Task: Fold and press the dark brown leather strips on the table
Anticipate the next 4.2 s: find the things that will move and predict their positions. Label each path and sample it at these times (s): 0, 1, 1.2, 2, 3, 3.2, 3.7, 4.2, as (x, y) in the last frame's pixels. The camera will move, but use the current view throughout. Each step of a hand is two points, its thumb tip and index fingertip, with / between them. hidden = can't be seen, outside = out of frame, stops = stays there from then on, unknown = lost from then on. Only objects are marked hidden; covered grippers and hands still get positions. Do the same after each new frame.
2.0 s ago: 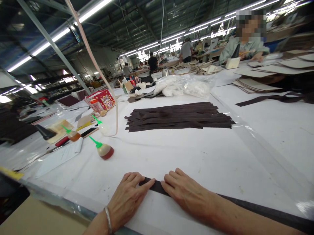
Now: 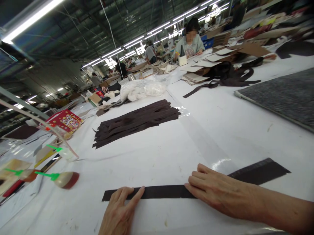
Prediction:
dark brown leather strip: (196, 189) (196, 192) (199, 191) (207, 190) (213, 190) (216, 190) (203, 194) (210, 194)
left hand: (128, 203)/(142, 189) (180, 197)/(192, 185) (180, 196)/(194, 185) (191, 195)/(207, 185) (198, 193)/(223, 184) (208, 194)/(230, 186) (227, 203)/(247, 187) (241, 198)/(267, 187)
right hand: (198, 189)/(196, 197) (218, 193)/(213, 192) (220, 190)/(217, 191) (228, 187)/(229, 190) (264, 194)/(249, 190) (274, 196)/(261, 195) (292, 198)/(280, 195) outside/(295, 192)

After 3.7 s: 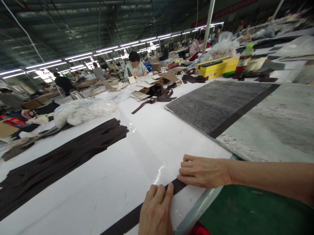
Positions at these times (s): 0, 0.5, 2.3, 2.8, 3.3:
dark brown leather strip: (140, 213) (145, 209) (106, 166) (77, 143) hidden
left hand: (162, 207)/(171, 183) (168, 196)/(179, 178) (22, 216)/(28, 208) (27, 174)/(32, 167) unknown
right hand: (186, 181)/(184, 181) (196, 175)/(189, 175) unknown

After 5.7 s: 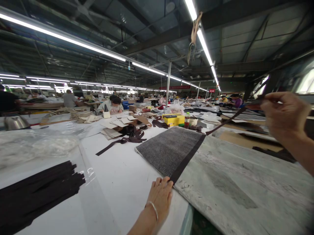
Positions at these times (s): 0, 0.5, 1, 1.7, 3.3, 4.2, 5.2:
dark brown leather strip: (223, 124) (214, 125) (214, 102) (142, 198) hidden hidden hidden
left hand: (171, 193)/(175, 184) (170, 193)/(175, 184) (171, 194)/(176, 185) outside unknown
right hand: (254, 104)/(253, 99) (227, 108)/(227, 106) (242, 76)/(236, 77) outside unknown

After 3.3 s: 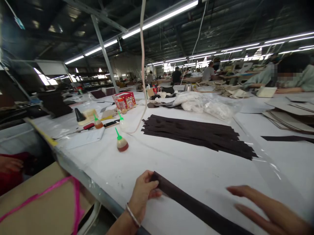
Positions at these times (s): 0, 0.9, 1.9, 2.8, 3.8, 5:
dark brown leather strip: (201, 210) (204, 207) (205, 209) (225, 218) outside outside
left hand: (161, 181)/(158, 178) (148, 191)/(156, 186) (146, 190)/(153, 184) (145, 186)/(156, 185) (148, 186)/(166, 184) (146, 182)/(155, 180)

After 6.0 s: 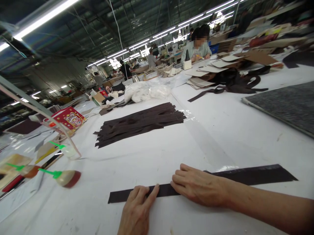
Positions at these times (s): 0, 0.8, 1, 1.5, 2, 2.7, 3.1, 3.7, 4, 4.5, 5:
dark brown leather strip: (209, 178) (199, 185) (199, 186) (195, 188) (193, 189) (193, 188) (193, 188) (190, 188) (161, 190) (161, 187) (162, 187)
left hand: (144, 201)/(159, 184) (168, 194)/(178, 181) (172, 196)/(182, 182) (169, 196)/(188, 181) (161, 201)/(179, 184) (167, 194)/(185, 182) (174, 198)/(188, 185) (137, 198)/(137, 196) (117, 186)/(115, 189) (161, 191)/(172, 182) (157, 195)/(176, 181)
right hand: (179, 187)/(182, 191) (197, 184)/(197, 190) (198, 184)/(202, 191) (207, 185)/(206, 188) (211, 185)/(204, 184) (214, 183)/(206, 185) (217, 185)/(207, 185) (217, 179)/(203, 183) (198, 181)/(193, 189) (181, 186)/(180, 189) (197, 188)/(198, 192)

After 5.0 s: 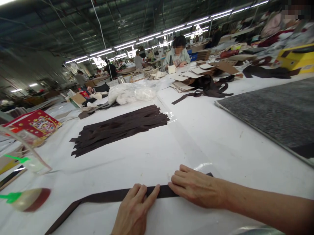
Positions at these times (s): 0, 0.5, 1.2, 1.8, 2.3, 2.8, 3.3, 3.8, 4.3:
dark brown leather strip: (145, 193) (148, 192) (146, 193) (150, 194) (155, 194) (155, 193) (156, 193) (158, 193) (162, 193)
left hand: (140, 202)/(159, 184) (145, 199)/(162, 187) (159, 197)/(178, 184) (166, 196)/(187, 184) (178, 197)/(193, 183) (186, 197)/(205, 191) (181, 198)/(196, 183) (181, 200)/(197, 183) (186, 197)/(205, 183)
right hand: (177, 188)/(178, 192) (193, 186)/(192, 192) (196, 188)/(196, 191) (219, 190)/(213, 192) (223, 189)/(213, 188) (209, 181)/(211, 186) (209, 184)/(206, 188) (217, 186)/(210, 189) (237, 192)/(220, 186)

